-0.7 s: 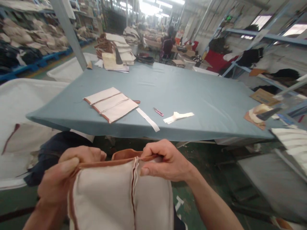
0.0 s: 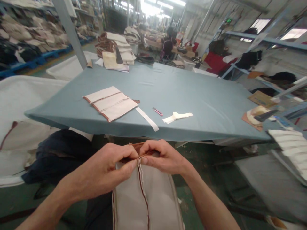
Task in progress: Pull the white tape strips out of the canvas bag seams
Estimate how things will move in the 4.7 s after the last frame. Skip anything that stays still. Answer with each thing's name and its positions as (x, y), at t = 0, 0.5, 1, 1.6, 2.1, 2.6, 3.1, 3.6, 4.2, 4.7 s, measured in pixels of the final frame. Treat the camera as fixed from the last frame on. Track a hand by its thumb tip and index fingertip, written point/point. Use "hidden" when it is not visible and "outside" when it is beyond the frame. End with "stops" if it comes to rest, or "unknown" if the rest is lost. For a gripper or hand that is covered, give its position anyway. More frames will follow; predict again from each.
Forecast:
cream canvas bag with brown lining: (143, 192) (139, 194) (136, 197) (132, 199) (131, 198) (130, 198) (130, 201) (132, 202) (130, 204) (128, 206)
left hand: (133, 161)/(132, 172) (133, 163)/(128, 179) (131, 165)/(128, 177) (131, 168)/(123, 177) (125, 165)/(121, 175) (126, 165)/(120, 174) (128, 167)/(120, 176) (130, 170)/(120, 179) (122, 168)/(121, 173) (116, 168)/(110, 177)
right hand: (137, 163)/(142, 163) (132, 181)/(147, 168) (132, 171)/(143, 171) (125, 175)/(136, 170) (135, 162)/(137, 167) (130, 161)/(131, 168) (131, 163)/(135, 167) (127, 168)/(134, 167) (130, 171)/(133, 171) (127, 172)/(131, 171)

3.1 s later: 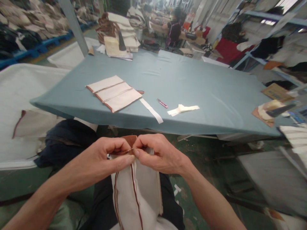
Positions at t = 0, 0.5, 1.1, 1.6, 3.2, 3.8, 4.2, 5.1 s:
cream canvas bag with brown lining: (136, 190) (137, 191) (135, 192) (133, 194) (129, 195) (132, 191) (135, 191) (139, 186)
left hand: (133, 157)/(125, 165) (136, 160)/(125, 168) (127, 158)/(125, 163) (121, 158)/(115, 166) unknown
right hand: (136, 153)/(140, 158) (132, 158)/(139, 157) (135, 161)/(138, 161) (132, 161)/(136, 161) (123, 165)/(126, 163) (133, 161)/(134, 162) (136, 160)/(136, 163) (136, 158)/(147, 161)

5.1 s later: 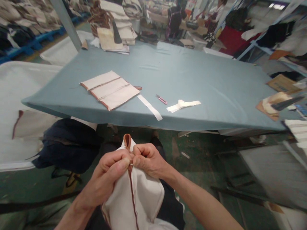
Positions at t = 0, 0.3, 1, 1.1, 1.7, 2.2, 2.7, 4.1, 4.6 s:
cream canvas bag with brown lining: (133, 192) (131, 193) (129, 190) (129, 189) (148, 182) (140, 184) (141, 185) (140, 169) (140, 172)
left hand: (130, 156)/(123, 175) (125, 156)/(119, 175) (100, 161)/(90, 183) (100, 156)/(100, 169) (131, 164)/(128, 171) (129, 161)/(130, 171) (128, 161)/(130, 168) (132, 153)/(133, 163) (132, 155)/(132, 162)
right hand: (129, 163)/(144, 162) (125, 171)/(144, 162) (148, 147)/(156, 153) (146, 159)/(157, 158) (125, 166)/(145, 155) (126, 166)/(142, 158) (128, 161)/(142, 157) (137, 155)/(137, 152) (134, 155)/(136, 154)

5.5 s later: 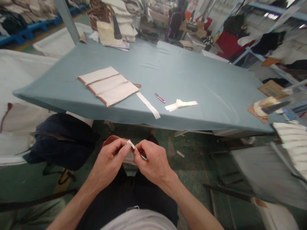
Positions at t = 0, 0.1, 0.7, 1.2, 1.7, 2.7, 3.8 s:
cream canvas bag with brown lining: (129, 157) (128, 157) (127, 164) (131, 149) (126, 141) (123, 149) (142, 171)
long white tape strip: (149, 105) (149, 105) (149, 105) (149, 105) (149, 105) (145, 109) (142, 144)
left hand: (132, 145)/(132, 152) (132, 144)/(132, 152) (133, 139)/(124, 149) (136, 131)/(134, 144) (127, 126)/(126, 137) (123, 128)/(123, 135) (137, 137)/(134, 151)
right hand: (135, 150)/(136, 156) (134, 150)/(136, 156) (128, 158)/(136, 160) (133, 149)/(142, 151) (124, 133)/(135, 143) (145, 101)/(148, 111) (150, 149)/(152, 153)

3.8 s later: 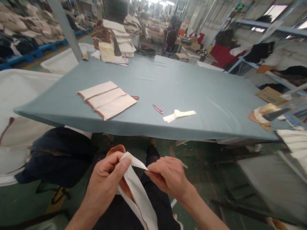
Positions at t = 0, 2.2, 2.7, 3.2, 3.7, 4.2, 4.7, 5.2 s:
cream canvas bag with brown lining: (137, 197) (100, 181) (123, 182) (117, 189) (106, 174) (121, 185) (113, 175) (111, 179)
long white tape strip: (138, 163) (120, 169) (135, 166) (126, 160) (128, 165) (129, 171) (131, 178) (128, 172)
left hand: (131, 157)/(129, 171) (90, 154)/(90, 146) (130, 169)/(134, 172) (128, 163)/(127, 169) (75, 137)/(93, 155) (118, 172)/(120, 181) (119, 170)/(124, 175) (113, 164)/(124, 168)
right hand: (146, 170)/(148, 173) (134, 173)/(148, 179) (141, 154)/(144, 172) (127, 158)/(128, 159) (120, 190)/(119, 197) (132, 195)/(135, 203) (123, 172)/(128, 180) (120, 167)/(123, 172)

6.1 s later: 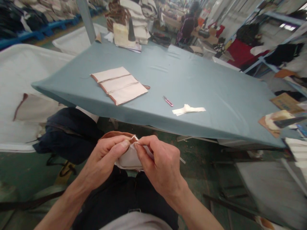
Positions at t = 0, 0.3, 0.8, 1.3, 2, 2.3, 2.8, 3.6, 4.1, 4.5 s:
cream canvas bag with brown lining: (129, 155) (130, 155) (125, 148) (136, 166) (135, 165) (135, 165) (137, 163) (135, 168) (134, 169) (133, 165)
long white tape strip: (148, 150) (147, 150) (146, 149) (149, 165) (149, 169) (150, 171) (152, 169) (152, 176) (148, 175) (147, 170)
left hand: (127, 141)/(138, 145) (133, 146)/(137, 151) (129, 148)/(137, 151) (127, 147)/(133, 155) (130, 145)/(131, 158) (134, 147)/(132, 162) (135, 147)/(133, 162) (132, 159)/(134, 166) (130, 157)/(136, 163) (128, 158)/(136, 163)
right hand: (136, 143)/(135, 149) (137, 141)/(135, 149) (134, 143)/(139, 148) (126, 151)/(140, 150) (127, 153)/(140, 152) (124, 158)/(140, 154) (128, 156)/(142, 152) (131, 165)/(143, 158) (129, 165)/(142, 157) (132, 154)/(142, 155)

